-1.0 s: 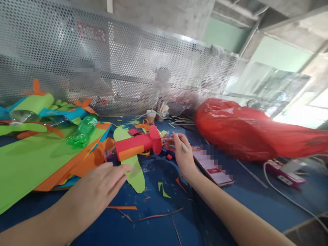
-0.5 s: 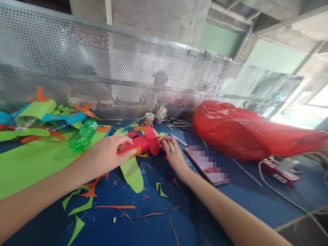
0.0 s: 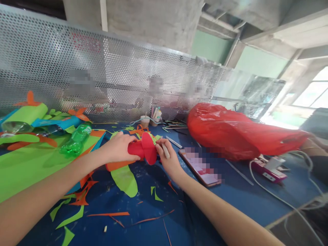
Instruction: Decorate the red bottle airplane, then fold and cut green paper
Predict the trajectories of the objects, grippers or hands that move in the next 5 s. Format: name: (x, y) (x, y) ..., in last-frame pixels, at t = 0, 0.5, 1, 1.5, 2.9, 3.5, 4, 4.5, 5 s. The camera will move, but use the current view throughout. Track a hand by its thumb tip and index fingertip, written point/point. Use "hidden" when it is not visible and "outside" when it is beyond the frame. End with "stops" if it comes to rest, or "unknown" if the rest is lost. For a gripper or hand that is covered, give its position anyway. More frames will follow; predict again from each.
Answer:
red bottle airplane with green wings: (129, 151) (129, 152) (125, 152) (123, 154) (120, 156) stops
silver marker pen: (165, 150) (164, 150) (161, 151) (160, 152) (159, 153) (158, 154) (159, 154) (156, 164) (152, 163)
left hand: (140, 159)/(137, 142) (139, 153)/(138, 142) (137, 155)/(137, 143) (142, 159)/(138, 149) (136, 162)/(133, 153) (135, 166)/(132, 154) (138, 156)/(132, 155) unknown
right hand: (156, 145)/(157, 145) (155, 147)/(156, 146) (152, 148)/(153, 148) (150, 151)/(152, 149) (147, 154)/(153, 151) (146, 157)/(152, 152) (147, 155)/(151, 151) (146, 158)/(153, 159) (143, 158)/(149, 162)

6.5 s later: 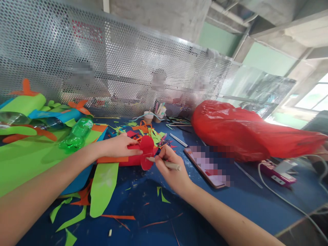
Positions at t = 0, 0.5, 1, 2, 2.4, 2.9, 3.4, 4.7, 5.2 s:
right hand: (155, 158)/(162, 162) (156, 153)/(162, 158) (161, 157)/(166, 161) (152, 156)/(159, 160) (158, 152)/(164, 157) (157, 152)/(163, 158) (157, 152)/(163, 158) (152, 157)/(158, 162) (159, 153)/(164, 159)

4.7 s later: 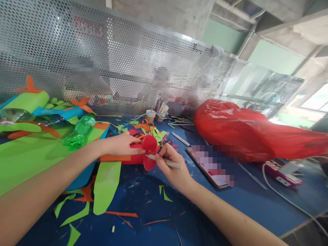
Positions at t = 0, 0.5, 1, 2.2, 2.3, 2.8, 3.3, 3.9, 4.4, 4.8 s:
silver marker pen: (165, 161) (171, 158) stops
right hand: (155, 156)/(162, 161) (162, 151)/(167, 157) stops

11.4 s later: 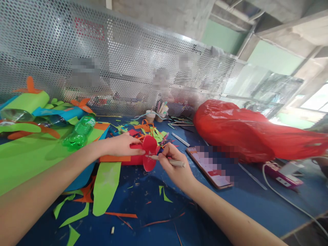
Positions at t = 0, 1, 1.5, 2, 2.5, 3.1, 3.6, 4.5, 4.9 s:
silver marker pen: (168, 161) (168, 160) (174, 158) (170, 159) (168, 159) (168, 160) (169, 159) stops
right hand: (159, 156)/(165, 160) (159, 155)/(166, 160) (166, 150)/(171, 154) (160, 152)/(169, 159) (160, 154)/(168, 158) (160, 154)/(167, 158) (160, 153)/(168, 158) stops

